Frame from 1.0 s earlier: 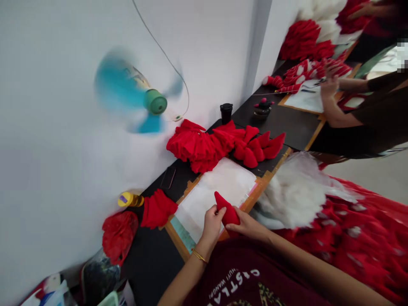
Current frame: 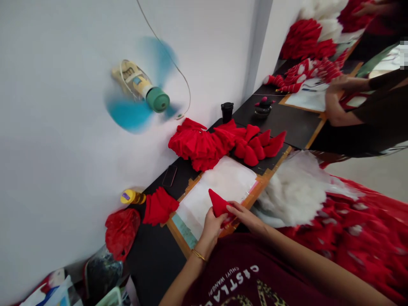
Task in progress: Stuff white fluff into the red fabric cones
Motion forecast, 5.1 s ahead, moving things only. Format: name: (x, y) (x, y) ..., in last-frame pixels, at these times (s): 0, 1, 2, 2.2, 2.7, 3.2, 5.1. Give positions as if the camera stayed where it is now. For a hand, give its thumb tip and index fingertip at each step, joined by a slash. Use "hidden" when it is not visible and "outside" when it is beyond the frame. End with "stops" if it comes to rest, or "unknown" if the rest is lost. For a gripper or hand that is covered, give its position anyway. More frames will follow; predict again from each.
red fabric cone: hidden hidden hidden hidden hidden (157, 218) (190, 215)
left hand: (230, 212)/(224, 207) (224, 206)/(225, 209) (220, 215)/(216, 212) (209, 227)/(205, 228) (197, 257)/(197, 259) (188, 294)/(194, 291) (207, 206)/(209, 212)

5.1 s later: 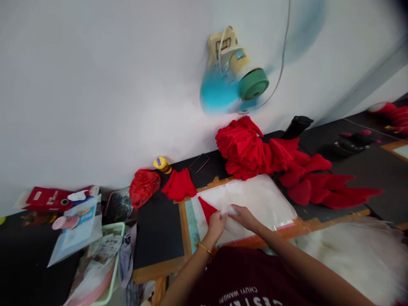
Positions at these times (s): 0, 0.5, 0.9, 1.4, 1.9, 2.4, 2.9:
red fabric cone: (208, 209) (206, 211) (205, 207) (209, 211) (207, 210) (209, 210) (223, 220)
wad of white fluff: (228, 212) (208, 211) (219, 215) (203, 215) (215, 218) (205, 214) (223, 217)
left hand: (229, 212)/(227, 218) (208, 209)/(206, 213) (217, 211)/(216, 217) (206, 211)/(205, 219) (222, 221)/(219, 229) (215, 221)/(210, 212) (220, 211)/(223, 212)
right hand: (230, 215)/(227, 211) (245, 193)/(244, 186) (224, 216)/(221, 215) (238, 204)/(236, 205) (224, 227)/(213, 220) (236, 225)/(236, 228) (225, 216)/(224, 217)

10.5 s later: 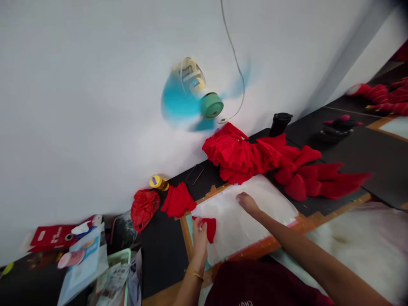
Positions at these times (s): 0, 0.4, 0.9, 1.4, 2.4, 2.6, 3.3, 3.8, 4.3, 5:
red fabric cone: (208, 227) (199, 224) (195, 225) (200, 226) (196, 224) stops
wad of white fluff: (239, 198) (222, 222) (219, 221) (221, 221) (216, 222) (214, 223) (218, 224) (213, 223) (217, 225) (212, 226)
left hand: (206, 220)/(201, 218) (220, 212)/(222, 210) (215, 217)/(213, 215) (223, 224)/(218, 215) (219, 225)/(215, 214) (216, 222)/(215, 222) (216, 222)/(217, 219) (208, 220)/(206, 221) (212, 221)/(208, 222) (213, 222)/(211, 218)
right hand: (241, 203)/(235, 200) (228, 224)/(218, 213) (225, 227)/(218, 214) (218, 210)/(223, 217) (219, 210)/(220, 211) (218, 210)/(223, 218) (217, 211)/(216, 216) (220, 215)/(222, 214) (217, 217)/(218, 217) (218, 213)/(217, 208)

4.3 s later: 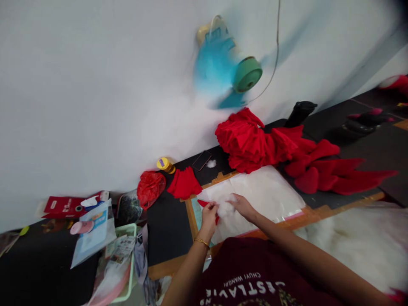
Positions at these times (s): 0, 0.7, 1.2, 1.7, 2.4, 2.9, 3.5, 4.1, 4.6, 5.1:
wad of white fluff: (225, 208) (220, 209) (221, 209) (222, 210) (222, 212) (218, 214) (210, 233) (218, 219) (219, 222) (221, 222)
small tuft of white fluff: (211, 163) (211, 163) (211, 163) (211, 163) (211, 163) (211, 163) (195, 176) (215, 216) hidden hidden
left hand: (220, 205)/(216, 205) (222, 205)/(219, 201) (221, 208)/(217, 203) (222, 208)/(218, 202) (219, 206)/(216, 206) (215, 206)/(213, 207) (201, 225)/(204, 226) (215, 209)/(214, 209) (215, 213)/(214, 211) (219, 213)/(219, 213)
right hand: (226, 201)/(226, 202) (227, 198)/(225, 194) (231, 203)/(231, 203) (230, 206)/(230, 207) (229, 206)/(226, 205) (223, 205)/(218, 199) (205, 182)/(205, 182) (228, 204)/(228, 198) (227, 210)/(227, 211) (227, 214)/(225, 215)

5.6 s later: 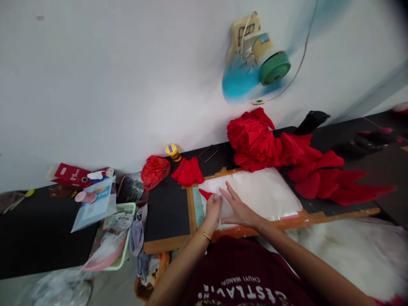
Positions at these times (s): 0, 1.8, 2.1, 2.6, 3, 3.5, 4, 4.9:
red fabric cone: (206, 195) (212, 197) (212, 194) (194, 195) (193, 194) (201, 191) (196, 191) (203, 193)
wad of white fluff: (224, 207) (226, 209) (224, 212) (206, 211) (205, 202) (214, 199) (210, 200) hidden
left hand: (223, 195)/(221, 195) (218, 203)/(222, 199) (221, 205)/(224, 202) (197, 192)/(197, 188) unknown
right hand: (223, 218)/(221, 188) (219, 204)/(218, 205) (217, 202)/(216, 201) (202, 201)/(198, 195) (203, 198)/(202, 188) (210, 198)/(205, 191) (207, 202)/(206, 187) (211, 206)/(204, 205)

